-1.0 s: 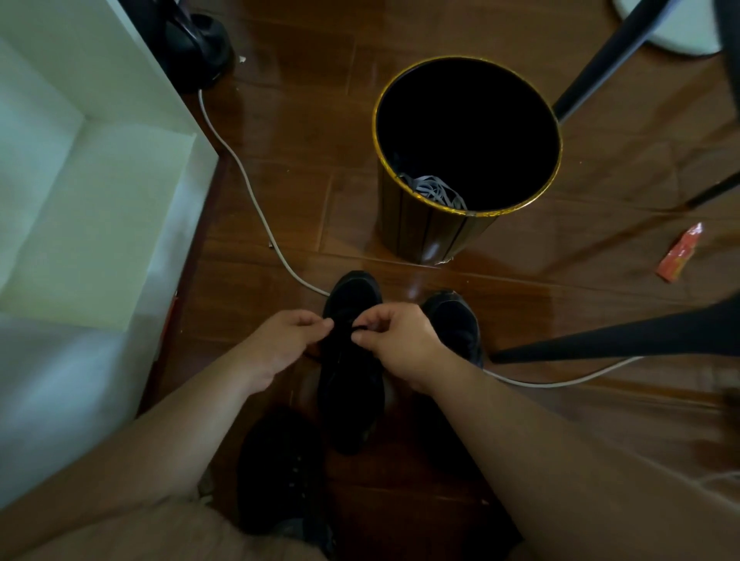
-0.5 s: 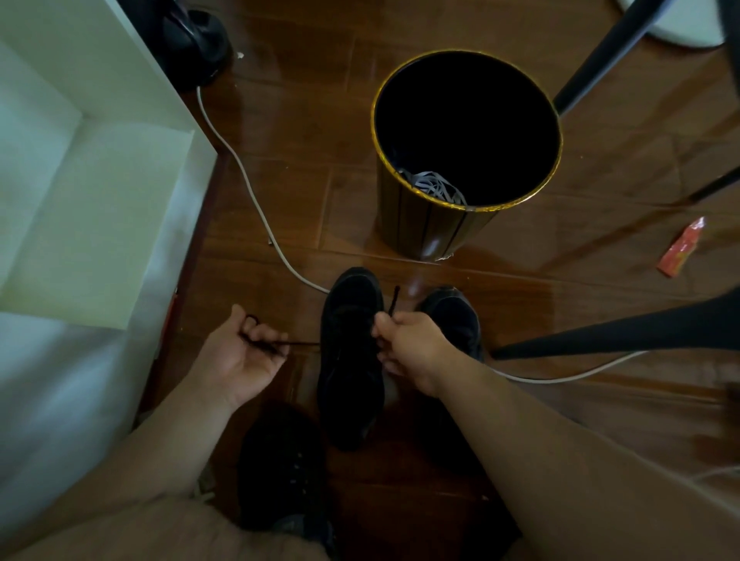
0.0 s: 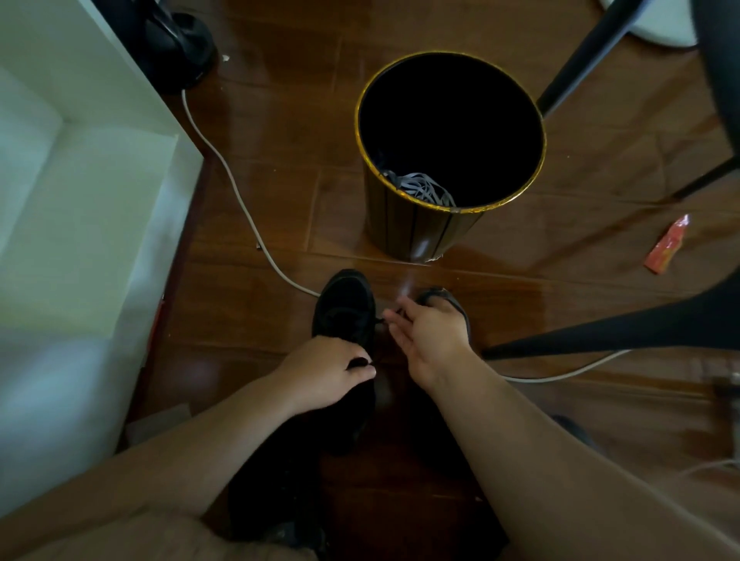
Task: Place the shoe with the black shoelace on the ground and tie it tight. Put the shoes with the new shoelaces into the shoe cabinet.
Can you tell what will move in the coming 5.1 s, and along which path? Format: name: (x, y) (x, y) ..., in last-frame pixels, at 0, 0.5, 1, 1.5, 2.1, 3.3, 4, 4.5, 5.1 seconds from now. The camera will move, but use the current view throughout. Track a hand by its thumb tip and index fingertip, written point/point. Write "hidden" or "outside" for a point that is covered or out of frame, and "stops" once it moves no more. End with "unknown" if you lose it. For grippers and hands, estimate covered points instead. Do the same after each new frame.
black sneaker: (343, 347) (343, 347) (343, 347) (343, 347) (343, 347) (343, 347) (343, 347) (351, 362) (316, 332)
black sneaker: (434, 399) (434, 399) (434, 399) (434, 399) (434, 399) (434, 399) (434, 399) (441, 377) (385, 342)
black shoelace: (364, 345) (347, 339) (331, 368) (322, 337) (332, 353) (330, 361) (348, 359) (353, 354) (313, 326)
left hand: (377, 369)/(373, 370) (339, 342)/(341, 346) (317, 378)/(312, 376) (319, 303)/(314, 282) (334, 361)/(337, 371) (302, 347)/(295, 360) (311, 352)/(310, 359) (355, 408)/(335, 372) (299, 395)/(294, 357)
right hand: (408, 309)/(424, 298) (365, 334)/(354, 338) (362, 349)/(351, 368) (331, 363)/(337, 372) (333, 355)/(329, 346) (356, 394)/(351, 381) (384, 373)/(380, 345) (468, 435)/(480, 395) (406, 397)/(398, 369)

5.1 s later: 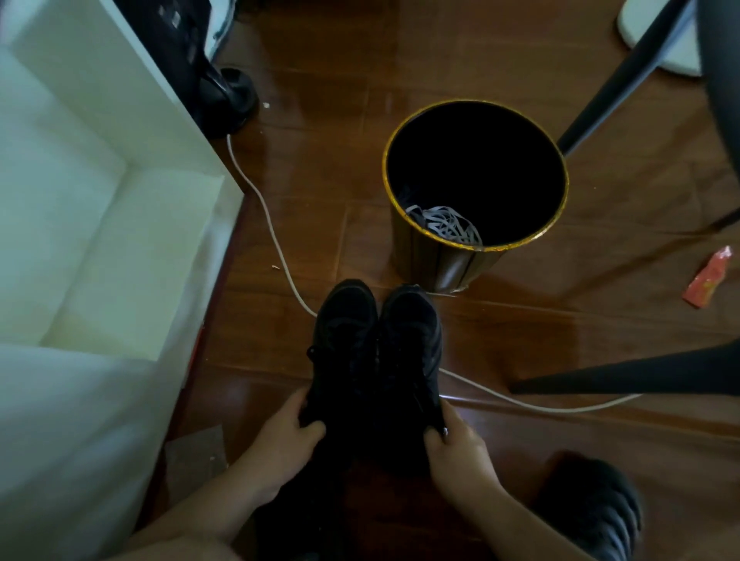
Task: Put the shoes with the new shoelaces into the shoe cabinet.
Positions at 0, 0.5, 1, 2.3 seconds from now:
black sneaker: (343, 364) (160, 249) (121, 256) (47, 244)
black sneaker: (409, 372) (217, 248) (161, 236) (131, 228)
black shoelace: (339, 354) (162, 232) (121, 244) (58, 230)
left hand: (324, 422)/(320, 384) (144, 292)/(131, 264) (97, 288)/(106, 283) (155, 304)/(146, 249)
right hand: (430, 430)/(422, 400) (253, 291)/(266, 278) (215, 286)/(221, 275) (230, 325)/(205, 300)

